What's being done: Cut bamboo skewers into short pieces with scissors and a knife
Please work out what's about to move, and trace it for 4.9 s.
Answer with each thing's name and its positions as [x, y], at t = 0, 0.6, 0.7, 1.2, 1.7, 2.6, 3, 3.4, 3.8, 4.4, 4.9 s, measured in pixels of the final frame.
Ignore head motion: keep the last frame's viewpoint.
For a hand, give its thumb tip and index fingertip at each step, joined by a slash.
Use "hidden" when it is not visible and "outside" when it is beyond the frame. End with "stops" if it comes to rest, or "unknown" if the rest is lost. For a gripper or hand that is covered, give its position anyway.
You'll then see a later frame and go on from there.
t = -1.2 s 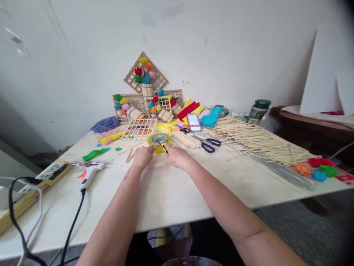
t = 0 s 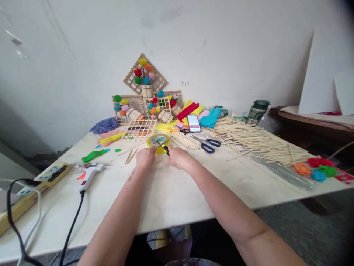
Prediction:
right hand: [168, 158]/[169, 148] [175, 161]/[172, 154] [173, 161]/[171, 153] [176, 162]/[173, 154] [178, 162]/[175, 154] [180, 161]/[176, 154] [176, 160]/[174, 153] [173, 160]/[171, 151] [180, 162]/[176, 154] [174, 159]/[172, 151] [180, 161]/[176, 155]

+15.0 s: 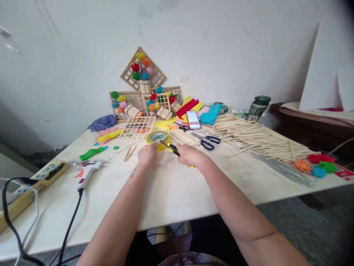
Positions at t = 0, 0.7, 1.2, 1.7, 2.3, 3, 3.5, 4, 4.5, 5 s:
yellow and black utility knife: [175, 150] [174, 149] [169, 148] [167, 147] [170, 148] [169, 148] [170, 148] [167, 147] [174, 150] [172, 149]
right hand: [181, 159]/[177, 153] [180, 159]/[177, 153] [174, 158]/[172, 149] [172, 158]/[171, 149] [176, 157]/[173, 150] [174, 158]/[172, 150] [176, 159]/[173, 151] [173, 157]/[171, 149] [181, 159]/[177, 154] [177, 158]/[174, 152]

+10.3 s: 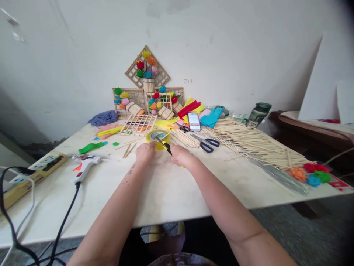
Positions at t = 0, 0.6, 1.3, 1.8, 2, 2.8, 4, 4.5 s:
right hand: [173, 159]/[171, 151] [172, 157]/[170, 150] [172, 158]/[170, 150] [171, 156]/[168, 148] [170, 156]/[168, 149] [169, 152]/[169, 150] [171, 155]/[170, 150] [170, 155]/[170, 149]

